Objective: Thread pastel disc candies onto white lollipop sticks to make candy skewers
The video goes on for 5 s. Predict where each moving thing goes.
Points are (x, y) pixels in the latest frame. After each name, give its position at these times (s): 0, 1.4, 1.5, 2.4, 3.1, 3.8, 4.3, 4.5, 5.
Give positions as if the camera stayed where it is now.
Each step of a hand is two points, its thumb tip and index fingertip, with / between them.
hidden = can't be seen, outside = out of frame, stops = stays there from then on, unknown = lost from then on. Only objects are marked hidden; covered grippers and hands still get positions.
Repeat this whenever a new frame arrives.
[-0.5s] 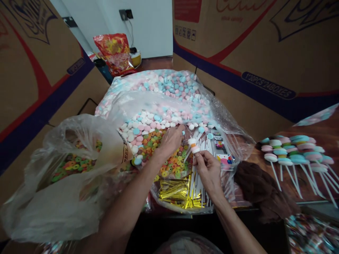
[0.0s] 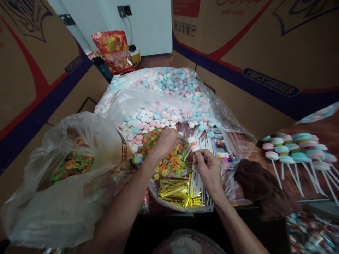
candy skewer on white stick: (194, 147) (187, 146) (187, 146) (193, 145) (199, 143) stops
yellow ring candy: hidden (180, 136) (180, 136) (189, 136) (195, 134) stops

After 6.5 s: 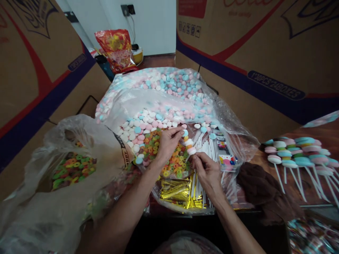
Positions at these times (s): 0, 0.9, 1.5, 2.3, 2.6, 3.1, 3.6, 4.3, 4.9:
candy skewer on white stick: (191, 148) (195, 150) (236, 150) (269, 159) (266, 160) stops
yellow ring candy: (186, 139) (213, 141) (234, 143) hidden hidden hidden hidden hidden hidden
blue and white disc candy: (185, 133) (193, 143) (229, 139) (262, 146) stops
pink and blue disc candy: hidden hidden hidden hidden hidden hidden (194, 127) (187, 137) (185, 137)
left hand: (185, 131)/(186, 127) (192, 141)/(196, 138) (193, 133)/(190, 129) (182, 128)/(185, 125) (186, 127)/(187, 129) (202, 130)/(204, 134) (198, 128)/(199, 131) (193, 138)/(187, 135) (191, 137)/(189, 134)
right hand: (194, 156)/(192, 161) (198, 154)/(197, 162) (249, 164)/(242, 165) (273, 160)/(273, 156) (223, 157)/(225, 153) (209, 152)/(208, 152) (212, 150)/(210, 153) (197, 153)/(197, 152) (198, 157)/(196, 157)

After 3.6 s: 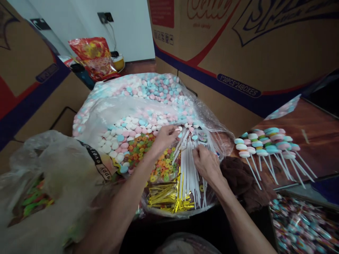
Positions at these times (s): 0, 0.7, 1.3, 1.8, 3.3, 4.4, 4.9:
candy skewer on white stick: hidden (180, 154) (180, 158) (175, 149) (176, 151) (174, 149) (173, 150)
pink and blue disc candy: (177, 130) (170, 140) (169, 140) (167, 140) hidden (172, 147) (172, 148)
left hand: (181, 131)/(182, 133) (176, 141)/(171, 139) (174, 140)/(172, 138) (170, 141)/(170, 136) (174, 147)/(179, 143) (163, 137)/(166, 140) (165, 135)/(165, 136)
right hand: (197, 150)/(195, 153) (180, 155)/(181, 154) (181, 159)/(180, 160) (178, 155)/(173, 156) (178, 151)/(179, 160) (175, 154)/(174, 160) (174, 154)/(171, 158)

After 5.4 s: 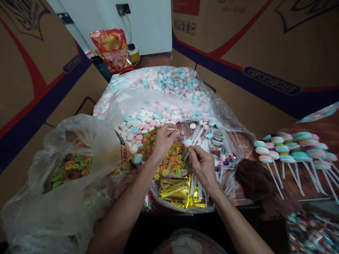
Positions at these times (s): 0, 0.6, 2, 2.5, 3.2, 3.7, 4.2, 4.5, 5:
candy skewer on white stick: (189, 145) (186, 146) (205, 139) (201, 141) (187, 145) (187, 146) (190, 146) (193, 143) (192, 143)
pink and blue disc candy: (188, 143) (185, 144) (205, 138) (200, 139) (187, 145) (187, 146) (190, 147) (193, 143) (192, 144)
yellow-green ring candy: (178, 132) (180, 135) (203, 133) (198, 134) (184, 140) (185, 142) (189, 141) stops
white disc candy: (193, 126) (193, 126) (194, 126) (190, 128) (179, 131) (183, 137) (188, 142) (190, 137) (189, 137)
left hand: (181, 132)/(178, 128) (184, 132)/(178, 128) (194, 126)/(196, 129) (190, 130)/(193, 127) (182, 134)/(183, 128) (181, 138)/(188, 133) (186, 144)/(193, 140) (174, 130)/(178, 130) (175, 128)/(179, 129)
right hand: (189, 149)/(186, 154) (188, 150)/(184, 153) (204, 143)/(200, 150) (200, 144)/(197, 151) (188, 151)/(186, 156) (188, 151)/(189, 158) (190, 149)/(190, 157) (193, 147)/(192, 155) (192, 147)/(191, 154)

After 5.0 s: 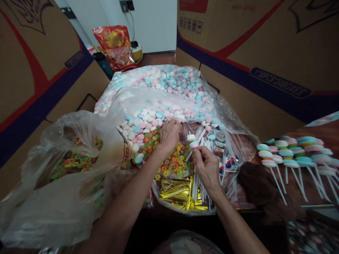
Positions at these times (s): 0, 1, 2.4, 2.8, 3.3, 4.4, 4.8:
candy skewer on white stick: (194, 144) (188, 143) (187, 146) (188, 145) (191, 146) (197, 140) (198, 140)
pink and blue disc candy: (194, 145) (189, 144) (187, 146) (189, 146) (192, 147) (197, 142) (198, 142)
yellow-green ring candy: (193, 141) (187, 140) (185, 142) (187, 141) (190, 144) (197, 138) (197, 138)
white disc candy: (191, 138) (185, 137) (183, 139) (186, 138) (189, 140) (196, 136) (196, 135)
yellow ring candy: hidden (179, 129) (179, 133) (182, 132) (186, 135) (195, 131) (195, 131)
left hand: (177, 129)/(181, 129) (184, 128)/(181, 128) (183, 130)/(181, 130) (186, 126)/(184, 129) (190, 129)/(189, 132) (177, 127)/(181, 131) (174, 128)/(175, 125)

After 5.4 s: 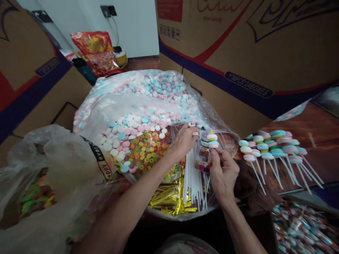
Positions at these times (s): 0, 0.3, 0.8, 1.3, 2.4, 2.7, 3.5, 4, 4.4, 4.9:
candy skewer on white stick: (213, 143) (214, 144) (203, 145) (180, 151) (183, 148) (185, 148) (257, 150) stops
pink and blue disc candy: (213, 145) (214, 146) (203, 148) (181, 153) (185, 151) (186, 151) (258, 153) stops
yellow-green ring candy: (212, 141) (213, 142) (202, 143) (180, 150) hidden hidden hidden hidden hidden hidden
white disc candy: (212, 138) (212, 139) (201, 139) (178, 146) (182, 146) (183, 145) hidden hidden hidden hidden
yellow ring candy: (211, 133) (212, 134) (200, 135) (177, 141) hidden hidden hidden hidden hidden hidden
pink and white disc candy: (195, 133) (192, 134) (187, 135) (173, 135) (180, 141) (182, 141) hidden hidden hidden hidden
left hand: (196, 135)/(200, 136) (199, 139)/(203, 144) (190, 138)/(192, 134) (174, 134)/(176, 131) (180, 141)/(182, 137) (182, 140)/(182, 136) (164, 135)/(165, 130) (163, 132)/(166, 133) (167, 133)/(169, 132) (160, 135)/(162, 132)
right hand: (213, 150)/(209, 152) (213, 152)/(210, 154) (204, 156)/(200, 155) (185, 161)/(181, 158) (188, 155)/(185, 162) (189, 154)/(185, 160) (260, 157)/(259, 156) (187, 162)/(187, 162) (187, 162)/(188, 163) (189, 159)/(188, 163)

